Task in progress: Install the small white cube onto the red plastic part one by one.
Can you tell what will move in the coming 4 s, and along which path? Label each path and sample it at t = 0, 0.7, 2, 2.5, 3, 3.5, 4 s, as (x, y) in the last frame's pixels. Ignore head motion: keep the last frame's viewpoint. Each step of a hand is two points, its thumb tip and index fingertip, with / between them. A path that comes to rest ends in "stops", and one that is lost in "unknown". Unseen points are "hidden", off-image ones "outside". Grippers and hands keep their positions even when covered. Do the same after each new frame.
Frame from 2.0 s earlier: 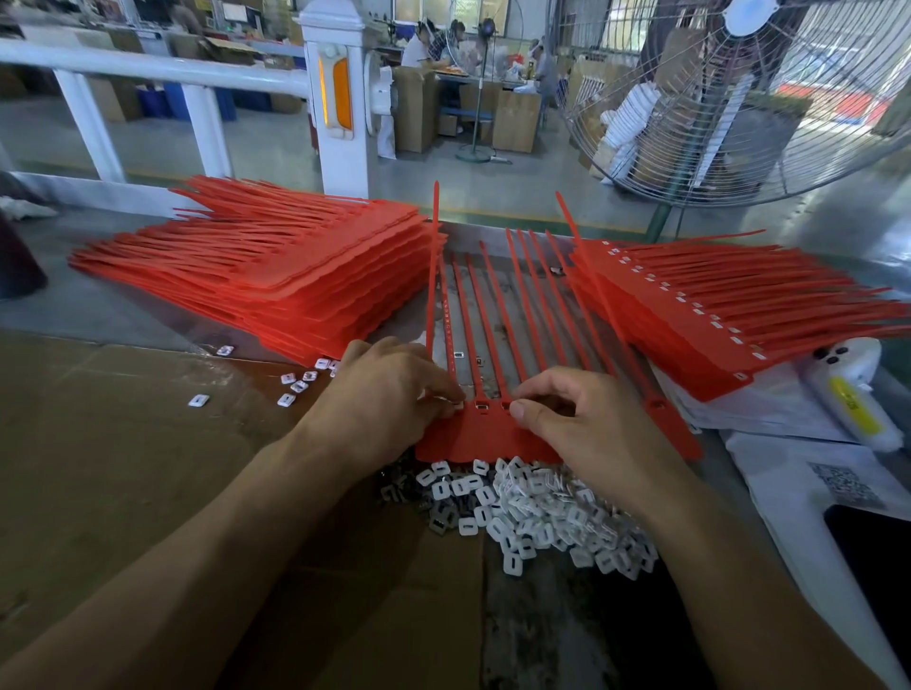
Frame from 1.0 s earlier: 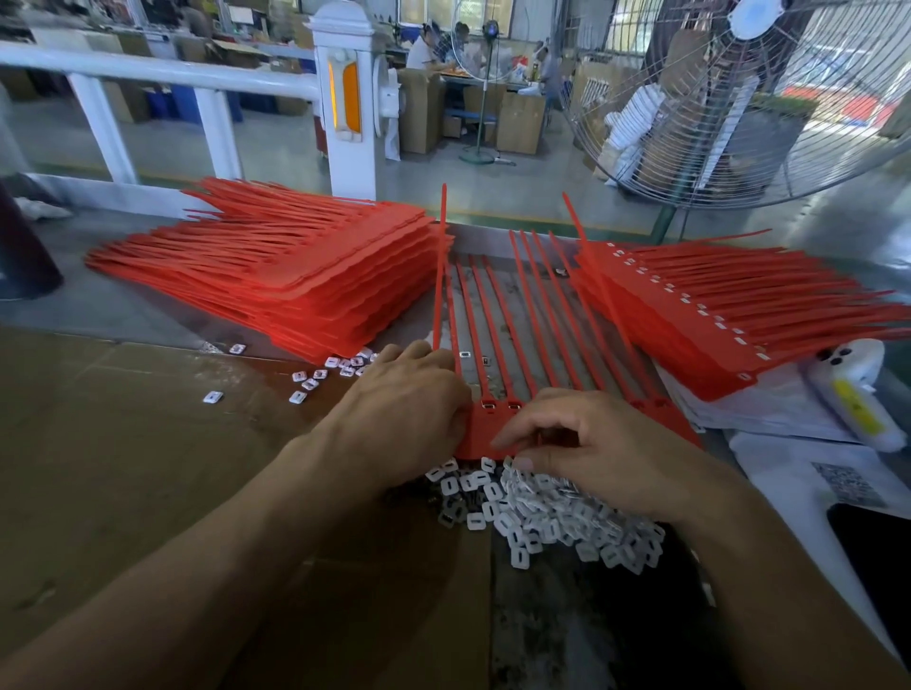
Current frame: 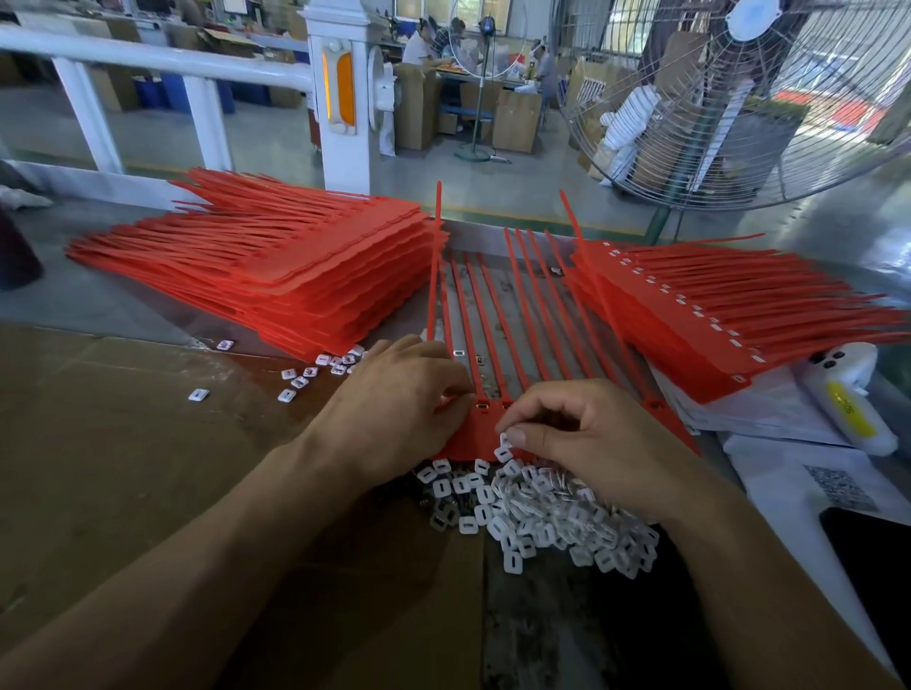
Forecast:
small white plastic cube: (505, 440) (510, 386) (481, 374) (484, 401) (486, 404) hidden hidden
left hand: (478, 391)/(477, 390) (508, 391)/(504, 388) (485, 377)/(480, 371) (483, 393)/(482, 386) (481, 400)/(495, 387) (487, 409)/(502, 396) (488, 404)/(503, 399)
right hand: (503, 431)/(498, 431) (516, 377)/(503, 399) (545, 362)/(533, 381) (528, 375)/(525, 402) (527, 380)/(525, 402) (520, 386)/(517, 403) (501, 446)/(501, 442)

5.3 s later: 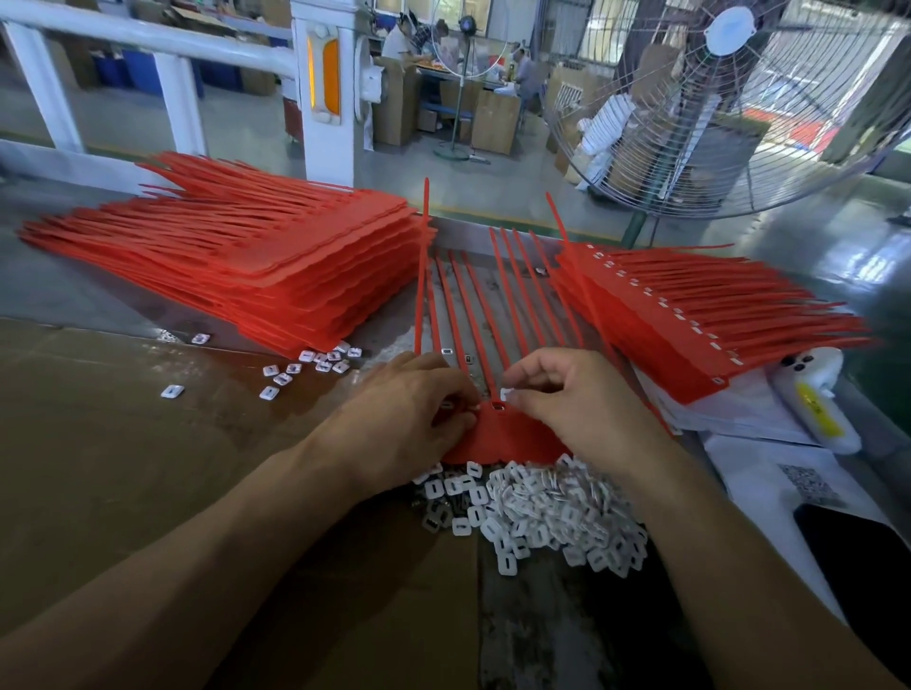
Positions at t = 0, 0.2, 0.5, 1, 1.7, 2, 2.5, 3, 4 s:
right hand: (505, 392)/(502, 383) (501, 399)/(492, 387) (496, 398)/(486, 381) (495, 394)/(481, 386) (499, 389)/(482, 380) (496, 394)/(494, 389) (512, 400)/(489, 392) (513, 404)/(489, 400) (515, 492)/(517, 473)

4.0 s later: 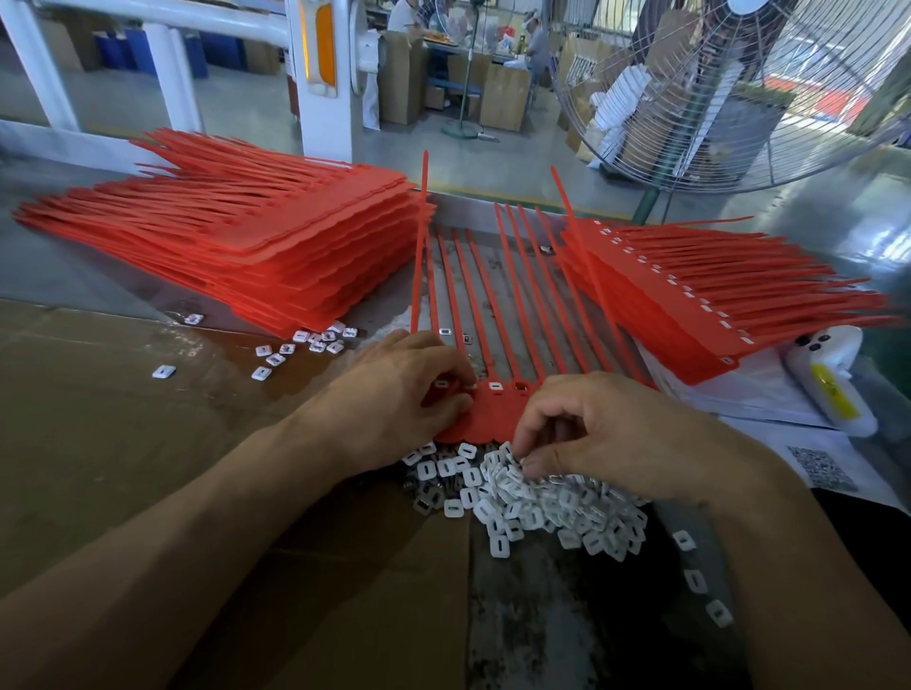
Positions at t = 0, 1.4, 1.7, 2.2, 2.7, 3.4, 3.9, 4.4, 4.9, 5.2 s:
small white plastic cube: (517, 462) (505, 362) (528, 358) (524, 380) (522, 382) stops
right hand: (512, 474)/(515, 455) (508, 377)/(494, 339) (527, 363)/(515, 335) (525, 373)/(512, 358) (523, 374)/(508, 360) (522, 379)/(518, 375) (534, 382)/(522, 389) (529, 380)/(511, 377) (529, 378)/(509, 380) (519, 387)/(510, 384)

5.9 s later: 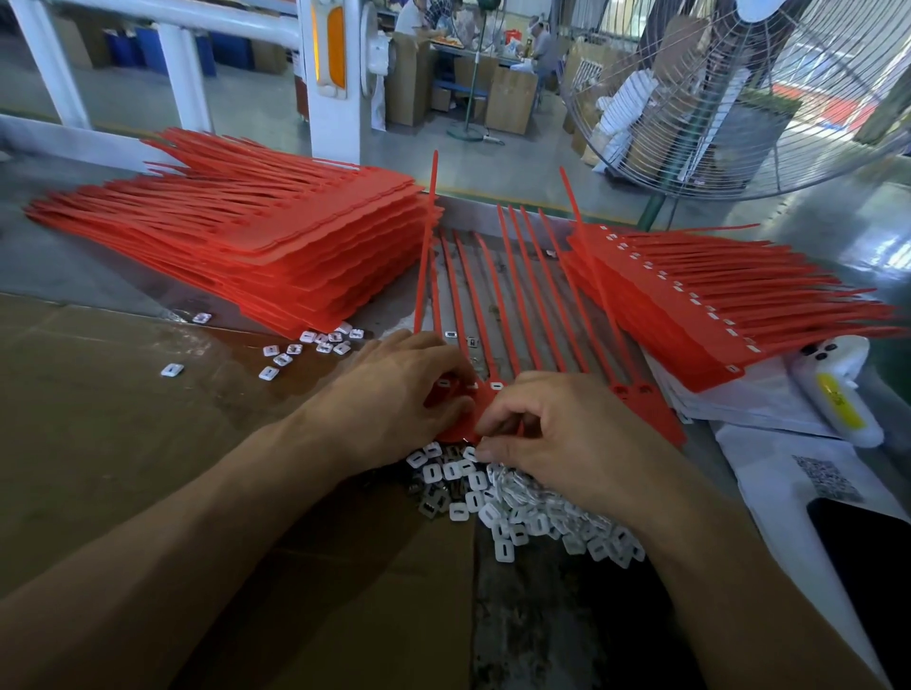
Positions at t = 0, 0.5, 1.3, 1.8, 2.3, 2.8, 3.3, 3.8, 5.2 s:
small white plastic cube: (484, 441) (480, 443) (533, 379) (531, 370) (556, 347) (571, 353) (549, 386) stops
right hand: (470, 450)/(478, 439) (477, 443)/(488, 444) (533, 361)/(520, 365) (533, 366)/(523, 349) (564, 340)/(557, 346) (586, 337)/(572, 349) (554, 366)/(554, 383) (544, 371)/(550, 381) (538, 370)/(545, 374)

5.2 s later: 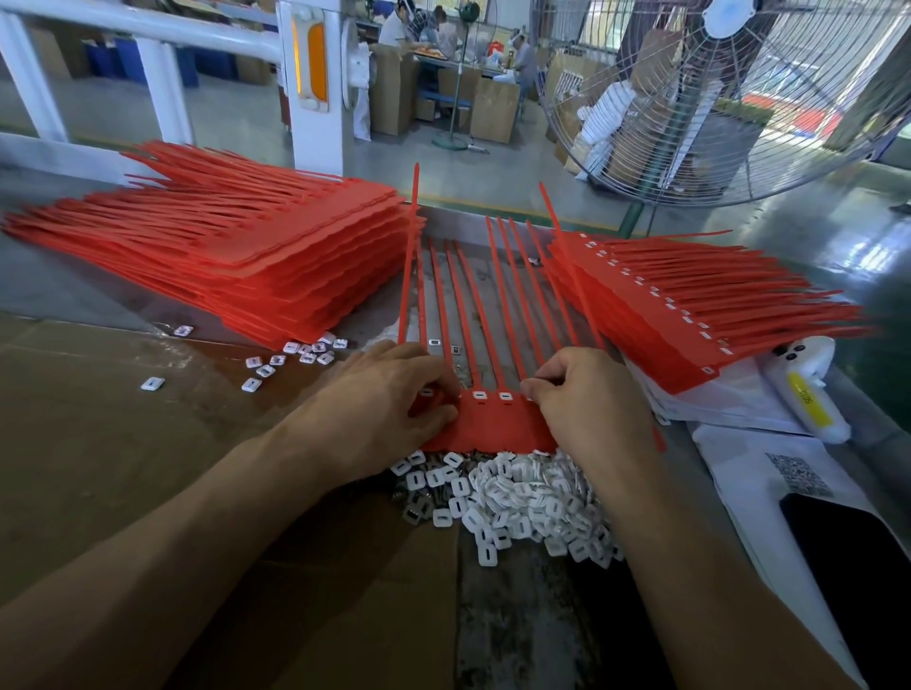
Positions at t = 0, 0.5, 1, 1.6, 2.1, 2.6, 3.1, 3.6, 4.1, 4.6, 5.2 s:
small white plastic cube: hidden hidden hidden hidden hidden hidden hidden (506, 463) (525, 389) (561, 373) (555, 359)
right hand: (521, 375)/(529, 379) (557, 385)/(531, 381) (558, 390)/(523, 387) (561, 386)/(530, 385) (554, 391)/(522, 390) (535, 401)/(496, 384) (522, 414)/(500, 399) (499, 476)/(499, 460) (526, 394)/(518, 381) (550, 378)/(554, 363) (559, 360)/(543, 336)

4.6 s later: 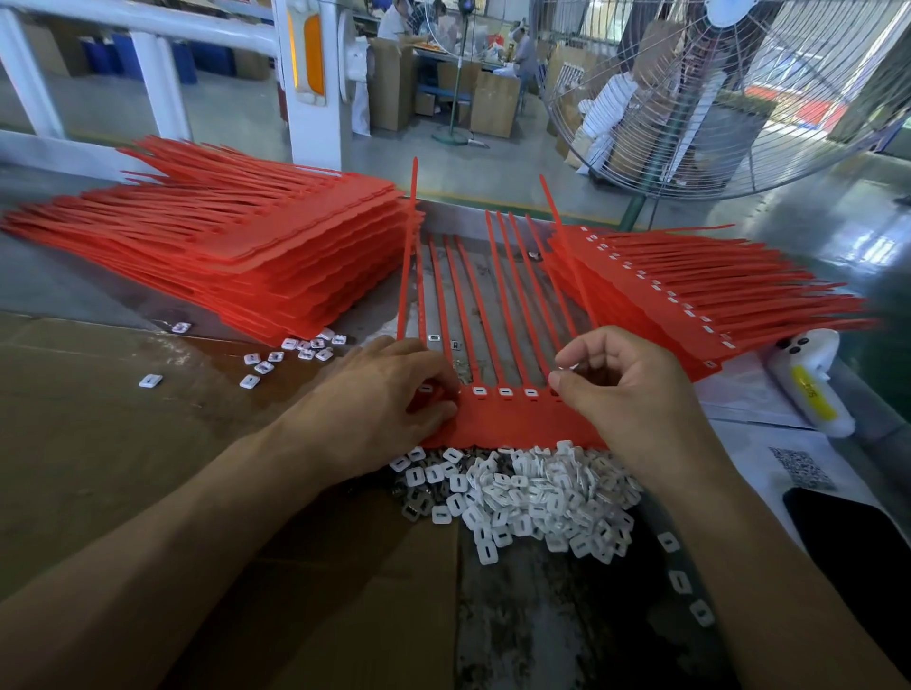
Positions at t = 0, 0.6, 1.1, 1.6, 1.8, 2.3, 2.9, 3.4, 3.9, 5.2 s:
small white plastic cube: (561, 368) (555, 354) (558, 358) (563, 383) (558, 387) (555, 391) (556, 391) (556, 392) (554, 392) hidden
right hand: (550, 373)/(554, 358) (559, 355)/(543, 331) (556, 367)/(551, 343) (563, 383)/(553, 365) (560, 385)/(548, 369) (563, 383)/(548, 370) (577, 386)/(557, 380) (575, 382)/(554, 385) (576, 384)/(551, 386) (546, 390)/(533, 390)

